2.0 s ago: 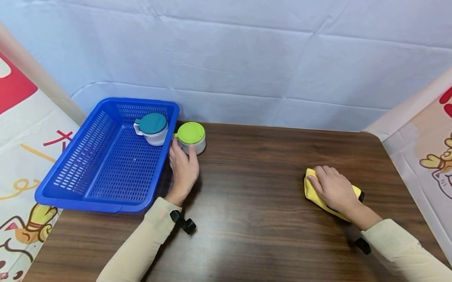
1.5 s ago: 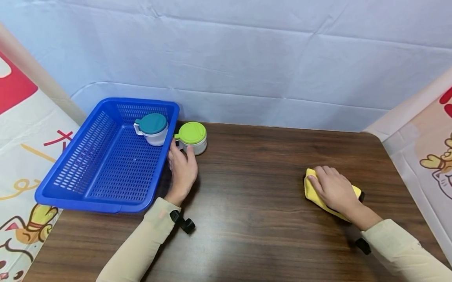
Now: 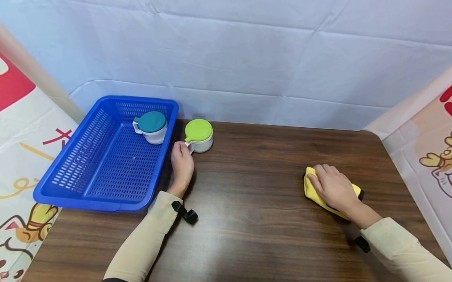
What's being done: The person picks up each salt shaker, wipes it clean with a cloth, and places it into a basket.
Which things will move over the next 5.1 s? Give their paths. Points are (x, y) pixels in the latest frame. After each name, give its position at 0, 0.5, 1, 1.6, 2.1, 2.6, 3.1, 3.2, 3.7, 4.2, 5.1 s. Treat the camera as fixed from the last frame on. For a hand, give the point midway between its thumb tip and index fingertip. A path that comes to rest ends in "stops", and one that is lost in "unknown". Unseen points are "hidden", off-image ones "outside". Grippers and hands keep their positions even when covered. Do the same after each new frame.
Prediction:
salt shaker with lime green lid: (198, 135) (198, 135) (199, 136) (198, 136) (198, 136) (199, 137) (209, 133) (212, 133) (231, 132) (245, 133) (263, 134)
yellow cleaning cloth: (328, 193) (328, 193) (328, 193) (329, 193) (329, 193) (330, 190) (322, 183) (320, 183) (310, 180) (295, 177) (276, 172)
left hand: (191, 145) (191, 146) (192, 146) (190, 146) (190, 145) (190, 144) (198, 141) (201, 140) (216, 138) (228, 138) (244, 144)
right hand: (317, 177) (317, 177) (317, 176) (315, 179) (318, 178) (321, 177) (317, 166) (315, 165) (302, 163) (285, 162) (266, 156)

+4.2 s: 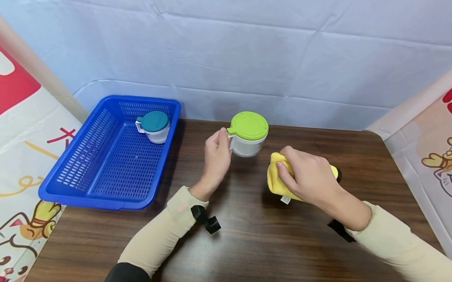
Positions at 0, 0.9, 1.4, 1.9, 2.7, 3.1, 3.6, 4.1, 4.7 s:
salt shaker with lime green lid: (248, 133) (265, 134) (265, 134) (262, 137) (257, 142) (257, 145) stops
yellow cleaning cloth: (297, 177) (278, 172) (280, 172) (281, 174) (286, 174) (291, 176) (296, 174) (299, 169) (298, 163)
left hand: (231, 138) (247, 144) (246, 146) (242, 147) (237, 145) (235, 145) (235, 145) stops
right hand: (287, 162) (268, 156) (268, 155) (268, 159) (275, 160) (279, 163) (284, 163) (290, 152) (289, 143)

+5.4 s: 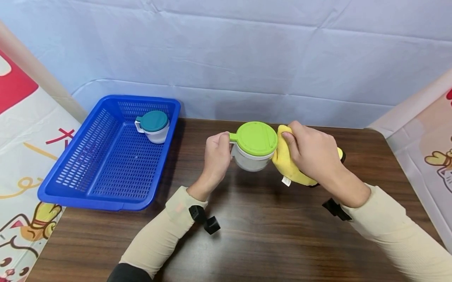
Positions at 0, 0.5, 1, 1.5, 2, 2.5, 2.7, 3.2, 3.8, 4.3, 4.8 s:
salt shaker with lime green lid: (255, 145) (254, 142) (253, 140) (256, 139) (261, 137) (264, 137) (264, 137) (264, 138) (260, 140) (259, 142) (259, 144)
yellow cleaning cloth: (300, 157) (310, 160) (305, 173) (281, 183) (268, 176) (270, 174) (273, 174) (276, 176) (283, 177) (289, 174) (295, 170)
left hand: (233, 141) (231, 140) (231, 138) (235, 138) (237, 141) (241, 143) (242, 144) (242, 144) (240, 143) stops
right hand: (294, 138) (306, 140) (297, 157) (268, 166) (256, 160) (259, 156) (260, 156) (262, 158) (270, 161) (278, 163) (284, 161)

